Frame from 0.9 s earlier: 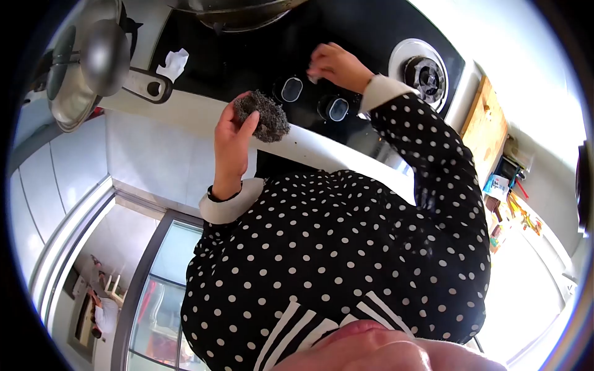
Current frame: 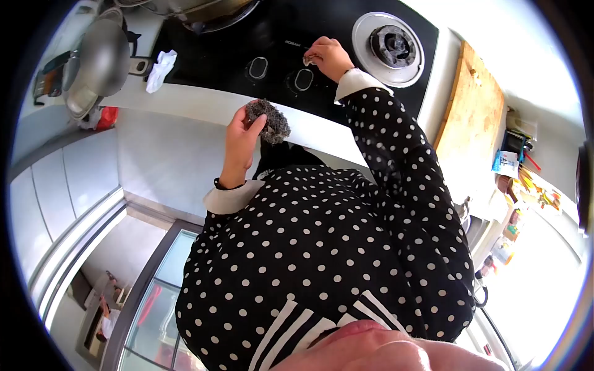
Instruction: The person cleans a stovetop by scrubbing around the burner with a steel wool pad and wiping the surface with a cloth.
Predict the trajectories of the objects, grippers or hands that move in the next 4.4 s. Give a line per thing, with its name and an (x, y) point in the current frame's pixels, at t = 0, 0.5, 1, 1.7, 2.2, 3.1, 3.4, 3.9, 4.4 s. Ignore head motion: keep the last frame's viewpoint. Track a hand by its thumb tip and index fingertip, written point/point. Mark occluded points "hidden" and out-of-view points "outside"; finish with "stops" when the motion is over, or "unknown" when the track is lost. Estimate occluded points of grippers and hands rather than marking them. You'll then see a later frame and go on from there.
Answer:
gray steel wool pad: (269, 122) (256, 129) (218, 113) (248, 111) (248, 111) (271, 117) (269, 115) (269, 110) (270, 104)
small wadded white wipe: (307, 61) (289, 107) (250, 96) (317, 75) (326, 112) (361, 89) (360, 84) (355, 65) (347, 45)
left hand: (264, 116)/(260, 103) (249, 124)/(246, 110) (212, 108)/(210, 97) (242, 105)/(242, 92) (243, 105)/(242, 91) (268, 110)/(268, 98) (265, 109)/(265, 96) (265, 105)/(265, 92) (266, 100)/(266, 87)
right hand: (312, 57)/(308, 56) (301, 106)/(291, 106) (252, 102)/(247, 99) (325, 74)/(319, 71) (334, 114)/(324, 107) (365, 83)/(360, 82) (367, 79)/(360, 76) (363, 62)/(354, 60) (351, 41)/(346, 40)

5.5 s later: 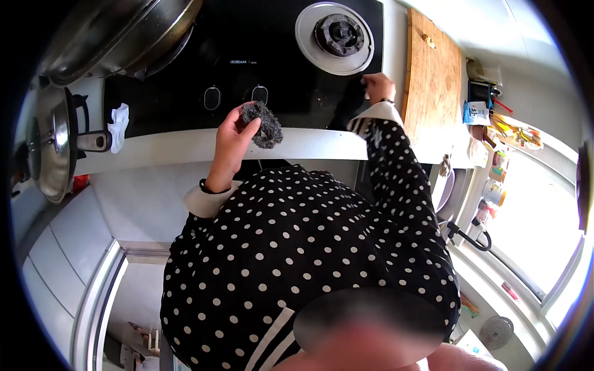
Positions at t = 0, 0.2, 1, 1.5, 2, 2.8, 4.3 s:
gray steel wool pad: (262, 125) (268, 130) (277, 127) (290, 127) (298, 127) (305, 125) (380, 61)
small wadded white wipe: (363, 82) (358, 74) (365, 70) (373, 57) (374, 61) (335, 90) (391, 59)
left hand: (258, 119)/(255, 103) (265, 123)/(263, 108) (273, 121)/(270, 105) (288, 122)/(286, 106) (297, 123)/(295, 106) (304, 121)/(302, 103) (340, 95)/(344, 80)
right hand: (368, 79)/(362, 78) (360, 75)/(357, 73) (368, 70)/(367, 67) (378, 58)/(381, 52) (378, 58)/(381, 56) (339, 86)/(344, 84) (389, 57)/(389, 53)

